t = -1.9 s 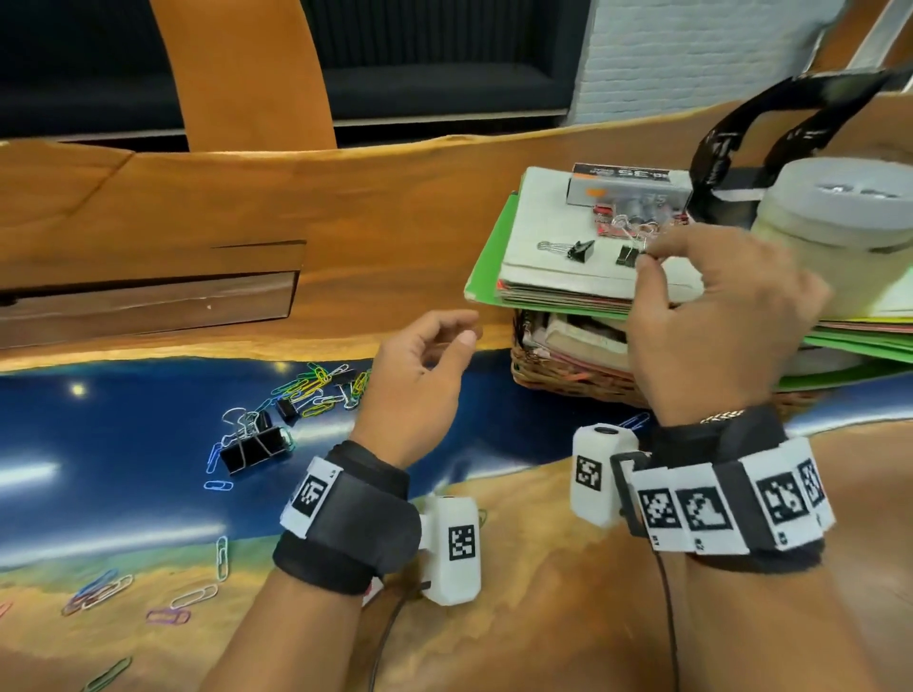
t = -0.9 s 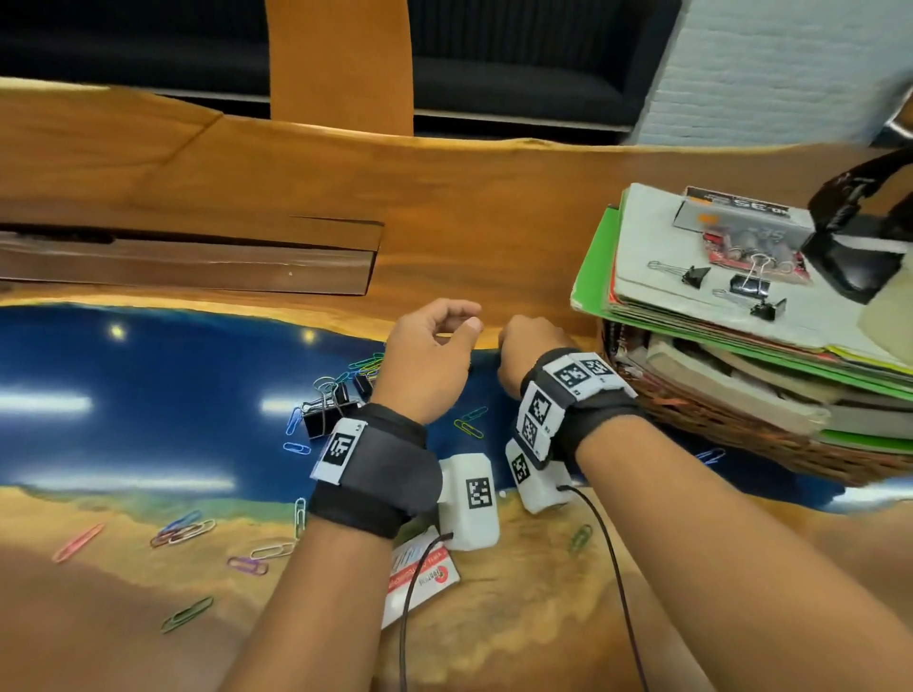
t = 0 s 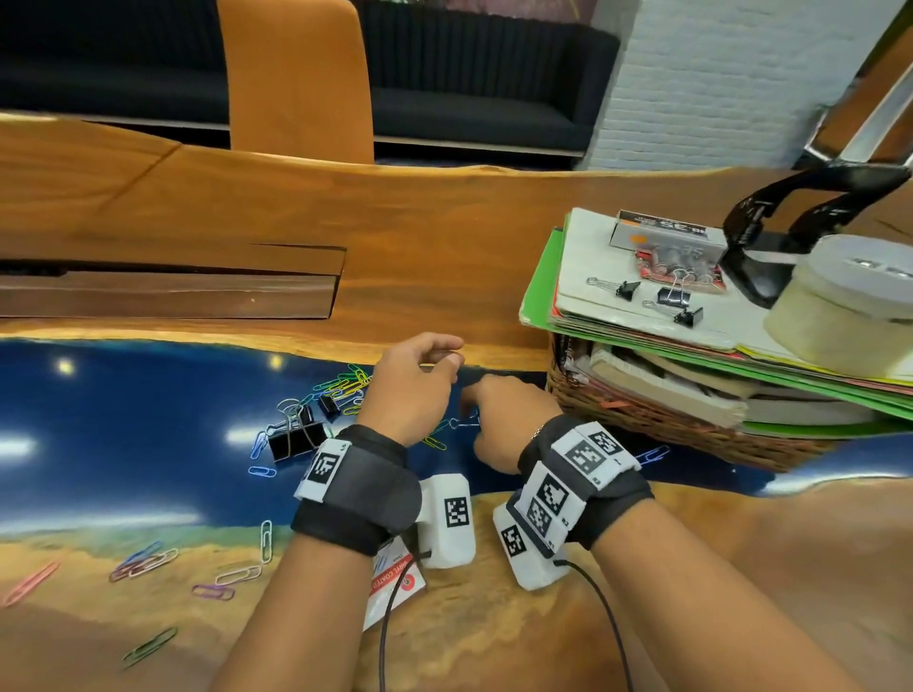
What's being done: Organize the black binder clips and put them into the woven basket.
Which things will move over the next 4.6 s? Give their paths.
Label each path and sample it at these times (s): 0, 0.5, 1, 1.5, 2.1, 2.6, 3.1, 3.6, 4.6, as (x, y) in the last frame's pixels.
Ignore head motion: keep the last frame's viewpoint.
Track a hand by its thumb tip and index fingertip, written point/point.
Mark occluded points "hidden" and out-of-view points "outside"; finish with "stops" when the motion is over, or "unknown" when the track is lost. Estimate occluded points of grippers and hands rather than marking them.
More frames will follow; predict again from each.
small black binder clip: hidden hidden hidden hidden hidden hidden hidden (561, 268) (618, 292)
left hand: (456, 353)/(469, 342) (504, 290)/(513, 276) (636, 293)/(626, 276) (680, 309)/(678, 280) (340, 367)/(352, 340) (316, 404)/(326, 376) (315, 396)/(328, 369) (371, 356)/(379, 327) (428, 366)/(431, 364)
right hand: (481, 431)/(465, 418) (567, 308)/(564, 293) (713, 317)/(716, 300) (710, 328)/(708, 317) (405, 391)/(404, 386) (334, 409)/(320, 401) (343, 432)/(338, 412) (552, 267)/(568, 252) (490, 374)/(503, 377)

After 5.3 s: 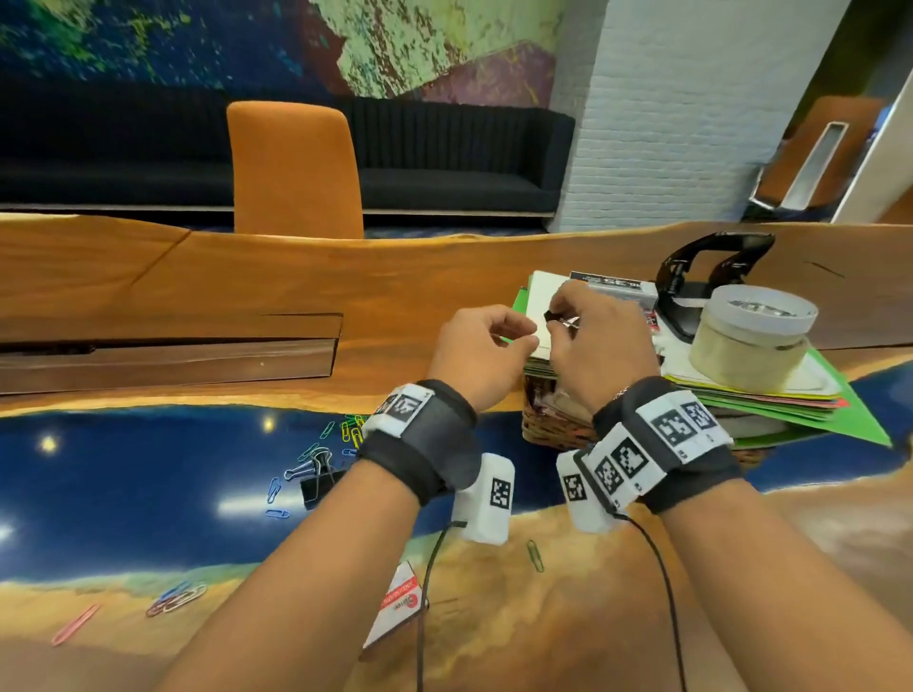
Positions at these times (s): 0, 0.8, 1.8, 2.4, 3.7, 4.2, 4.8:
small black binder clip: (559, 318) hidden (588, 337) (588, 337) hidden hidden hidden
left hand: (534, 333)/(537, 330) (560, 324)/(560, 315) (349, 421)/(355, 404) (357, 430)/(368, 411) (609, 349)/(593, 335) (593, 340)/(608, 320) (347, 459)/(341, 458)
right hand: (553, 324)/(550, 314) (576, 326)/(579, 329) (380, 434)/(380, 424) (392, 448)/(404, 422) (619, 326)/(623, 337) (607, 311)/(614, 320) (355, 447)/(350, 447)

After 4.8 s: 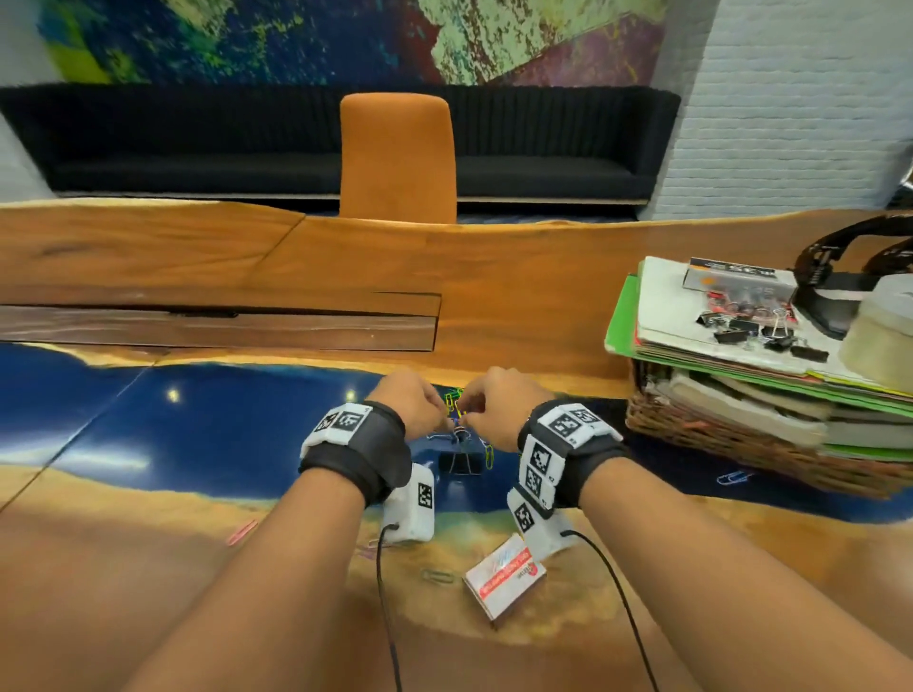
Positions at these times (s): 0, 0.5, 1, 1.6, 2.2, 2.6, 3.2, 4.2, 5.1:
large black binder clip: (459, 462) (459, 462) hidden hidden hidden hidden (482, 468) (666, 304) (684, 320)
small black binder clip: hidden hidden (490, 359) (743, 324) (762, 328) (760, 347) hidden hidden hidden
left hand: (453, 427)/(449, 426) (434, 444)/(436, 441) (471, 352)/(475, 352) (743, 353)/(704, 306) (734, 341)/(733, 304) (516, 381)/(518, 370) (485, 456)/(475, 455) (670, 323)/(673, 287) (675, 331)/(673, 304)
right hand: (462, 417)/(457, 417) (456, 442)/(451, 434) (479, 368)/(493, 364) (815, 316)/(795, 307) (790, 343)/(785, 325) (554, 402)/(553, 394) (485, 436)/(476, 429) (713, 276)/(711, 283) (684, 304)/(686, 303)

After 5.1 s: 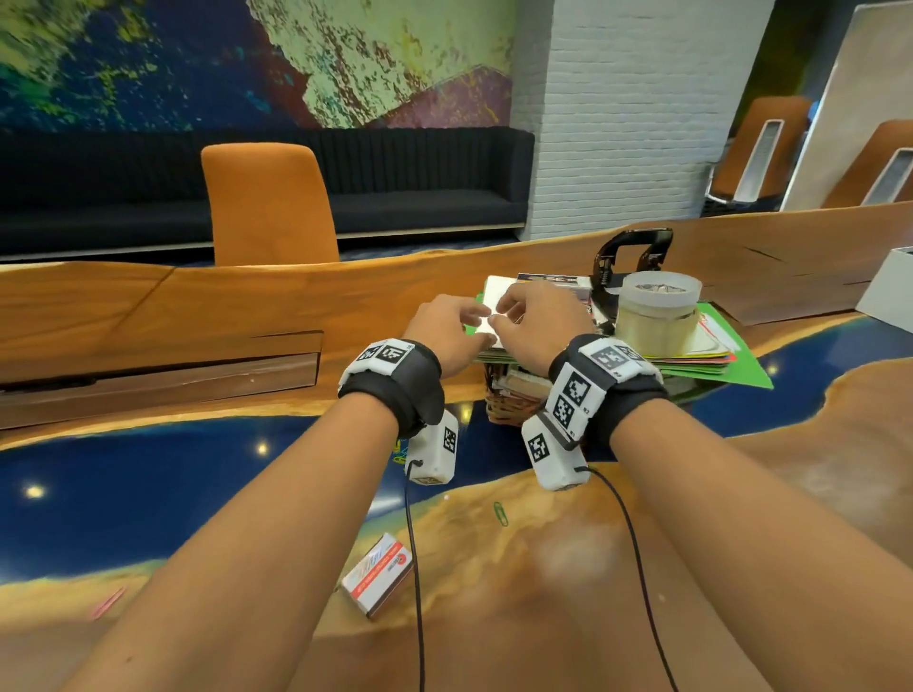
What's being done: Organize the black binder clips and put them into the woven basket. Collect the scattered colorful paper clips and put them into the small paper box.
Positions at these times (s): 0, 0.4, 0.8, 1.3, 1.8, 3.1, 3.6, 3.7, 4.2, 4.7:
small red and white paper box: (377, 574) (395, 561) (414, 548) (426, 576) (404, 480) (389, 443) (354, 504) (335, 528) (244, 566) (268, 589)
green paper clip: (321, 592) (321, 592) (321, 592) (321, 592) hidden hidden hidden hidden hidden (313, 572)
left hand: (493, 335)/(492, 313) (432, 566)/(395, 530) (436, 610)/(423, 560) (454, 634)/(445, 561) (433, 512)/(421, 460) (407, 455)/(393, 421) (384, 530)/(367, 480) (362, 561)/(346, 507) (259, 615)/(185, 593) (271, 645)/(253, 621)
right hand: (491, 313)/(496, 312) (418, 481)/(427, 487) (421, 554)/(416, 556) (444, 605)/(441, 567) (420, 490)/(421, 470) (428, 422)/(409, 402) (375, 500)/(366, 487) (379, 518)/(368, 499) (305, 603)/(315, 584) (317, 591)/(302, 590)

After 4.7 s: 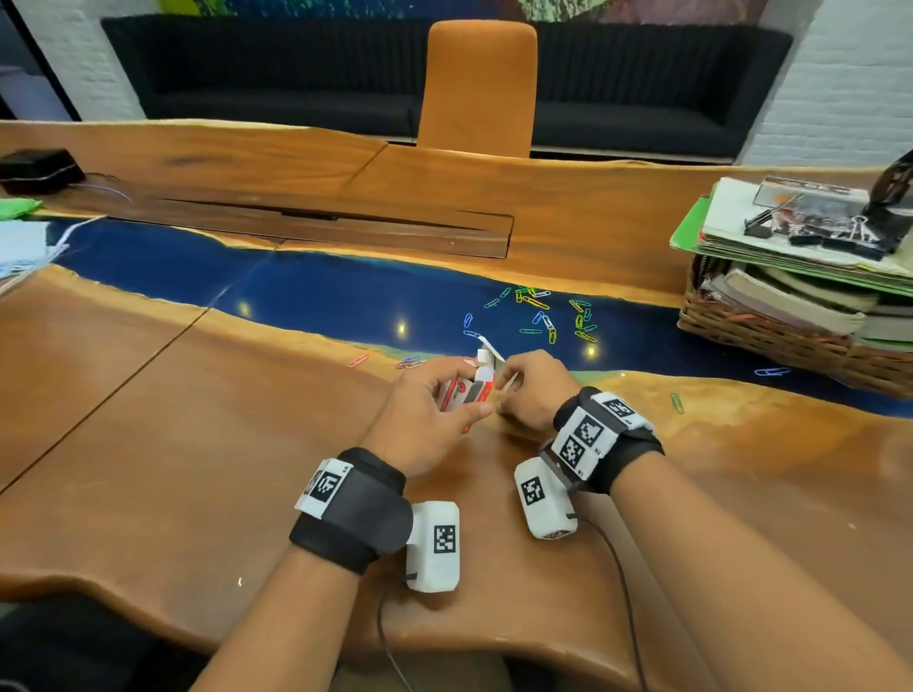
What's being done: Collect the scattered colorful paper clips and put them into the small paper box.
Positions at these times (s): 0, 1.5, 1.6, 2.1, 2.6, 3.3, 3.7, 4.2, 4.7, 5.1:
small red and white paper box: (469, 387) (559, 234) (555, 255) (535, 378) (529, 310) (541, 354) (610, 340) (584, 390) (583, 391) (681, 350)
green paper clip: (676, 402) (676, 402) (676, 402) (676, 402) (676, 402) (676, 402) (652, 389) (615, 370) hidden hidden
blue paper clip: (772, 371) (772, 371) (772, 371) (772, 371) (772, 371) (772, 371) (772, 371) (772, 371) (772, 371) (749, 382)
left hand: (492, 406)/(485, 383) (580, 258)/(570, 215) (575, 281)/(561, 236) (557, 377)/(537, 337) (555, 318)/(536, 294) (574, 374)/(559, 345) (638, 364)/(628, 339) (613, 418)/(601, 384) (616, 419)/(599, 373) (724, 377)/(694, 351)
right hand: (506, 401)/(497, 395) (567, 203)/(575, 210) (568, 228)/(580, 242) (566, 373)/(560, 343) (555, 330)/(536, 333) (667, 406)/(683, 407) (673, 390)/(683, 381) (623, 357)/(626, 353) (622, 350)/(625, 366) (768, 373)/(765, 370)

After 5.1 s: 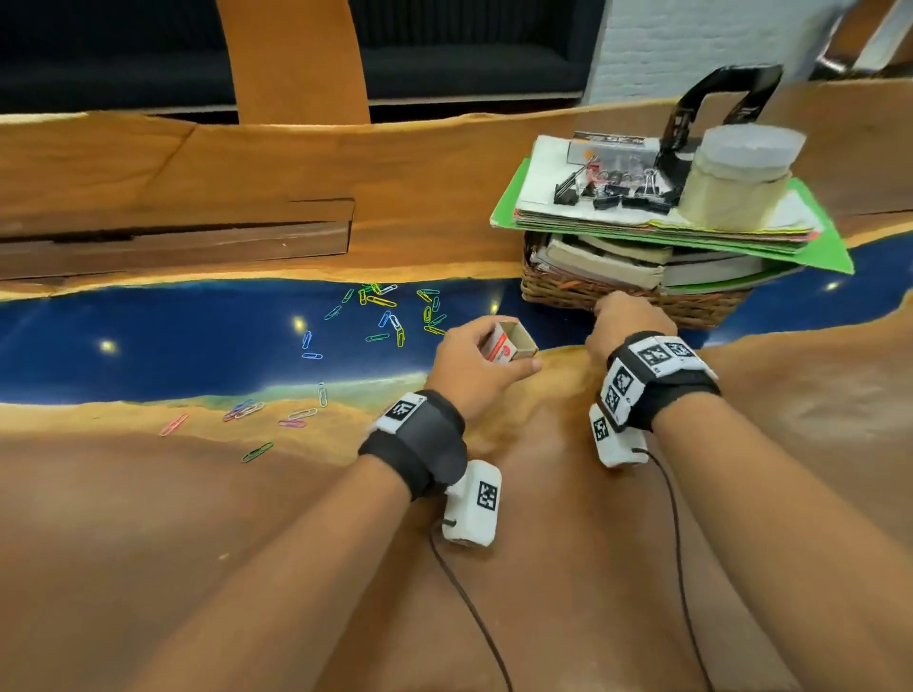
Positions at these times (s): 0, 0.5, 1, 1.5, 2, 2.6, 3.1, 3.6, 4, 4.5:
small red and white paper box: (508, 342) (454, 383) (398, 429) (394, 421) (366, 414) (235, 379) (362, 422) (385, 430) (382, 427) (303, 407)
blue paper clip: (588, 343) (567, 362) (442, 371) hidden hidden hidden hidden hidden hidden hidden
white paper clip: (322, 394) (322, 394) (322, 394) (322, 394) (322, 394) (356, 389) (391, 385) hidden hidden hidden
left hand: (547, 365)/(523, 338) (486, 403)/(469, 371) (439, 445)/(417, 405) (436, 433)/(419, 397) (411, 423)/(391, 387) (278, 381)/(249, 360) (403, 435)/(380, 408) (426, 445)/(406, 404) (426, 438)/(411, 400) (342, 413)/(315, 376)
right hand: (599, 336)/(598, 331) (563, 364)/(588, 367) (434, 381)/(442, 358) (414, 390)/(416, 384) (382, 397)/(383, 416) (322, 391)/(318, 387) (399, 375)/(399, 366) (414, 396)/(415, 398) (402, 402)/(404, 407) (346, 354)/(345, 370)

